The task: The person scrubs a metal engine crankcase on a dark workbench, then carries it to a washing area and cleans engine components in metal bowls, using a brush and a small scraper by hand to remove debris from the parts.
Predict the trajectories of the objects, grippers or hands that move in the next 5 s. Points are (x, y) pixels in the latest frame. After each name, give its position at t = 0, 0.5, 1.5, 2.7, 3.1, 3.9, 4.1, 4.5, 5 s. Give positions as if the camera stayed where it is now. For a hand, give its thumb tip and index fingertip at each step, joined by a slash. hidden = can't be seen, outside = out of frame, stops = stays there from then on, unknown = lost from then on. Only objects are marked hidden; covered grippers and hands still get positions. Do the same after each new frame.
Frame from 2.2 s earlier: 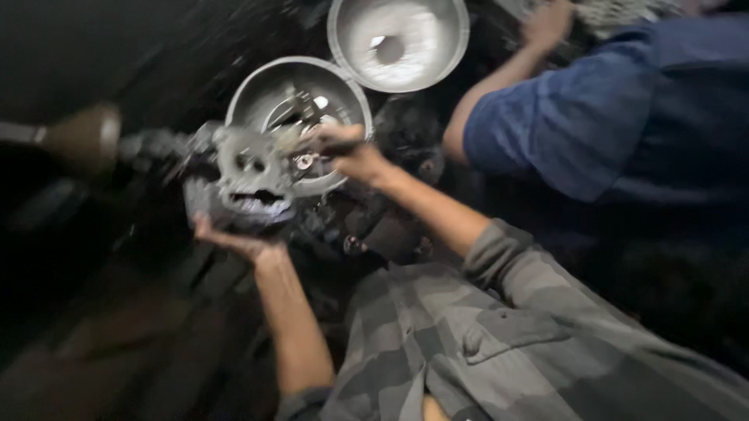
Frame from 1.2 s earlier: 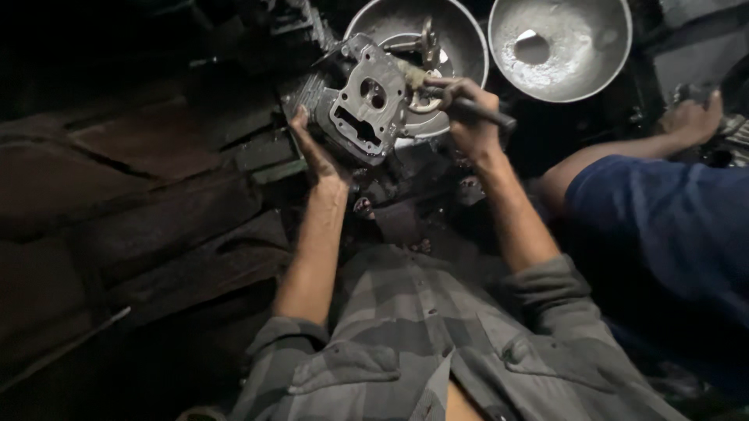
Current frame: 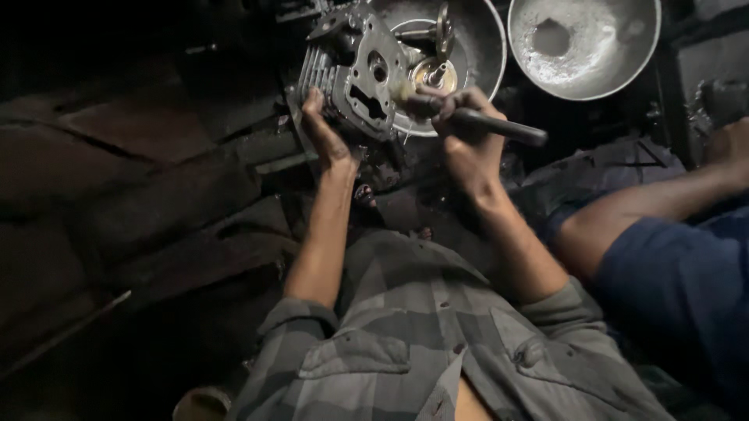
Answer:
metal cylinder head: (353, 76) (356, 83) (383, 64) (341, 90) (370, 63) (375, 72) (375, 81) (376, 76) (381, 86)
dark-handled cleaning brush: (466, 117) (436, 164) (512, 73) hidden (447, 48) (470, 82) (435, 74) (481, 70) (437, 69)
left hand: (312, 99)/(322, 92) (285, 92)/(317, 70) (347, 92)/(331, 74) (310, 116)/(322, 102) (349, 82)/(352, 70) (352, 103)/(341, 76) (355, 111)/(367, 103) (355, 106)/(320, 74) (358, 95)/(324, 74)
right hand: (426, 125)/(433, 120) (431, 155)/(435, 152) (514, 57)/(478, 46) unknown

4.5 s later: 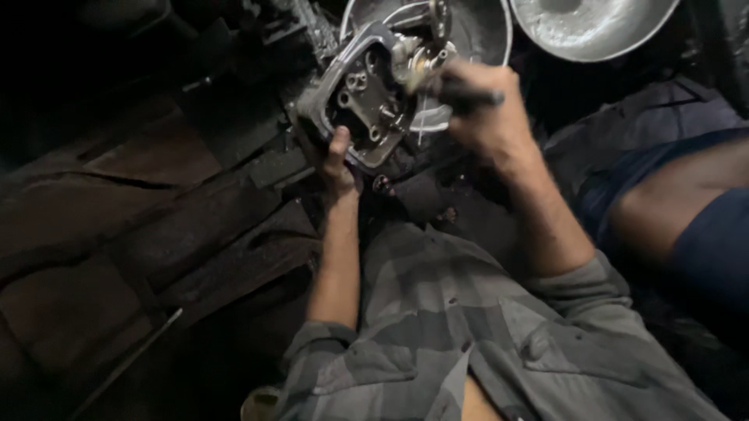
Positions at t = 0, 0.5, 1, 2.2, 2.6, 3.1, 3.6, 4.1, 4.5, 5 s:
metal cylinder head: (358, 99) (362, 111) (349, 105) (375, 82) (279, 209) (422, 335) (413, 314) (276, 282) (310, 267) (206, 212)
dark-handled cleaning brush: (451, 88) (409, 95) (460, 101) hidden hidden hidden hidden hidden hidden hidden
left hand: (343, 133)/(308, 106) (344, 125)/(311, 106) (313, 121)/(318, 100) (356, 169)/(382, 148) (314, 259)/(288, 239) (426, 338)/(413, 332) (389, 326)/(386, 320) (251, 304)/(238, 305) (317, 272)/(315, 269) (403, 328)/(400, 328)
right hand: (443, 116)/(430, 95) (422, 100)/(408, 80) (453, 117)/(438, 90) (469, 91)/(429, 91) (389, 120)/(378, 106) (418, 152)/(413, 152) (441, 174)/(437, 176) (482, 193)/(477, 186) (478, 201)/(476, 189) (454, 213)/(459, 214)

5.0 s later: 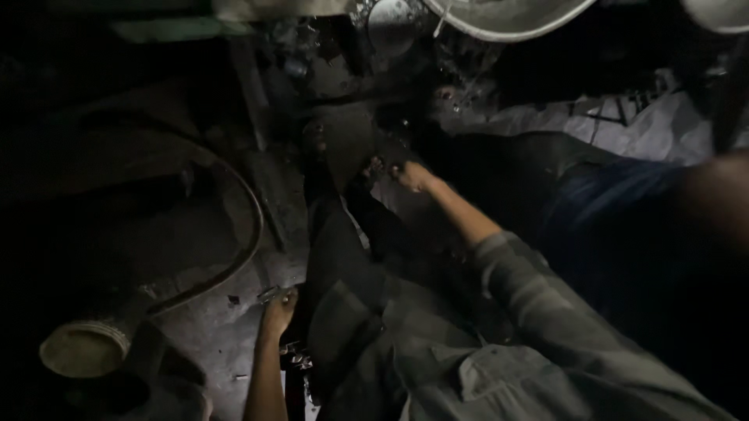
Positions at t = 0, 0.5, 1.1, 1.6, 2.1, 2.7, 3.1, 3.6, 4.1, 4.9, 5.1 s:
finned metal cylinder block: hidden (380, 121) (380, 131) (335, 150) (209, 269) (116, 229) (107, 173) (182, 20) outside outside outside
left hand: (297, 287)/(294, 285) (322, 242)/(318, 241) (321, 224)/(318, 224) (265, 227)/(262, 206) (223, 262)/(227, 223) (114, 202)/(148, 158) (102, 124)/(166, 89) outside outside outside outside
right hand: (391, 173)/(395, 174) (372, 119)/(374, 120) (374, 126)/(381, 105) (355, 155)/(354, 122) (432, 197)/(416, 162) outside outside outside outside outside outside

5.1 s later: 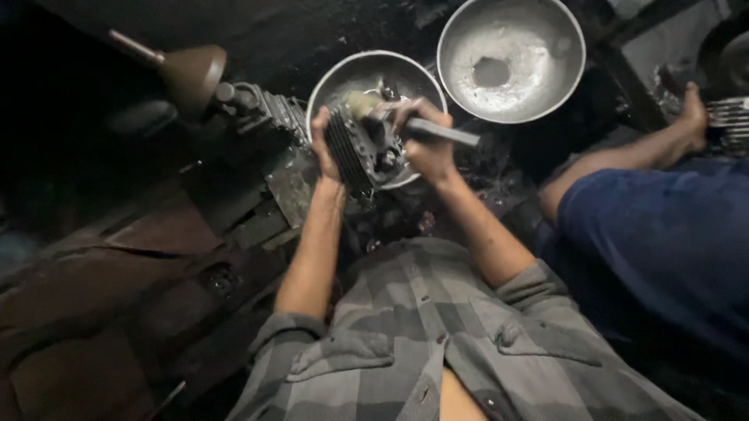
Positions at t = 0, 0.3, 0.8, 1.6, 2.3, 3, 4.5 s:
dark-handled cleaning brush: (412, 123) (437, 105) (419, 108) (420, 102) (381, 168) (414, 122) (416, 161)
finned metal cylinder block: (360, 146) (357, 139) (362, 142) (335, 135) (345, 134) (341, 138) (339, 137)
left hand: (314, 112)/(351, 104) (310, 108)/(345, 100) (319, 103)/(350, 102) (290, 119)/(317, 97) (297, 126)/(330, 111) (291, 123)/(320, 105) (293, 122)/(325, 105)
right hand: (408, 131)/(404, 122) (416, 118)/(411, 111) (416, 122)/(410, 115) (403, 118)/(401, 109) (377, 159)/(368, 153) (415, 127)/(417, 114) (415, 160)/(410, 156)

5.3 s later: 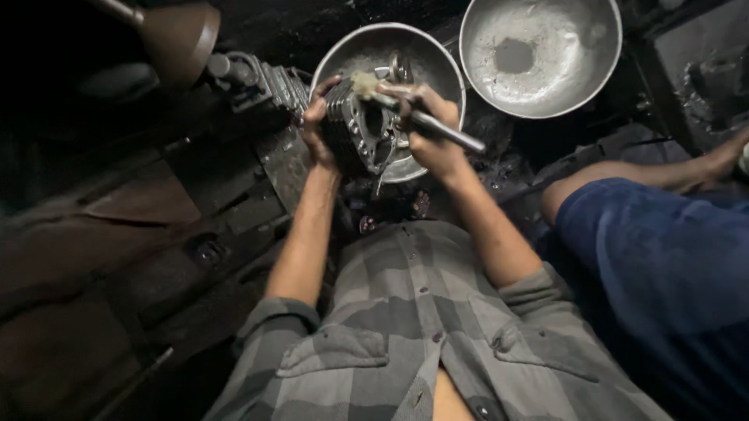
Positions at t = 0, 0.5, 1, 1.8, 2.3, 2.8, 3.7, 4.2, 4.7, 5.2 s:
dark-handled cleaning brush: (417, 115) (427, 115) (456, 92) (459, 110) (425, 120) (433, 116) stops
finned metal cylinder block: (357, 126) (338, 112) (333, 118) (341, 107) (349, 104) (360, 123) (357, 129) (407, 105) (325, 59) (326, 72)
left hand: (314, 110)/(334, 83) (317, 127)/(312, 76) (319, 105)/(320, 68) (332, 132)/(326, 75) (334, 84)/(337, 58) (343, 81)/(352, 68) (333, 91)/(346, 82) (377, 105)/(352, 62) (283, 104)/(330, 65) (288, 109)/(331, 86)
right hand: (414, 115)/(412, 111) (415, 119)/(426, 108) (433, 97)/(440, 89) (422, 128)/(436, 119) (429, 143)/(410, 116) (393, 154)/(376, 114) (399, 161)/(380, 126) (450, 79)/(423, 71) (386, 132)/(382, 100) (371, 138)/(358, 99)

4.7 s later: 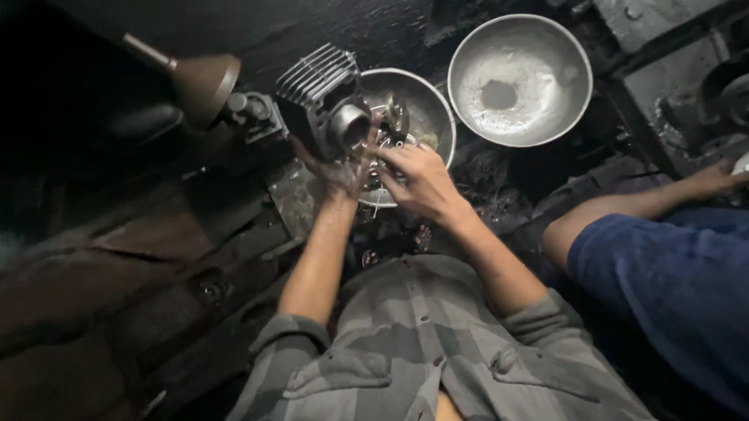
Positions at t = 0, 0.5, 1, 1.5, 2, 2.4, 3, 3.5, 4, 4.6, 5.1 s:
dark-handled cleaning brush: (426, 143) (426, 143) (401, 159) (435, 121) (403, 99) (451, 102) (449, 78) (378, 170) (425, 86) (442, 124) (409, 151)
finned metal cylinder block: (328, 103) (329, 114) (310, 131) (308, 124) (346, 110) (359, 109) (372, 128) (365, 118) (382, 135) (349, 146) (325, 162)
left hand: (290, 141)/(333, 108) (294, 146)/(333, 126) (279, 157)/(307, 136) (273, 144)/(298, 120) (320, 119)/(338, 124) (320, 117)/(348, 111) (333, 125)/(369, 118) (321, 135)/(351, 132) (340, 137)/(379, 124) (311, 158)/(354, 141) (276, 193)/(312, 166)
right hand: (381, 163)/(377, 136) (369, 171)/(357, 137) (415, 158)/(416, 136) (417, 124)/(420, 111) (392, 105)/(394, 101) (436, 112)/(432, 104) (428, 82)/(427, 79) (378, 180)/(371, 164) (419, 100)/(417, 89) (427, 132)/(431, 124) (406, 160)/(424, 139)

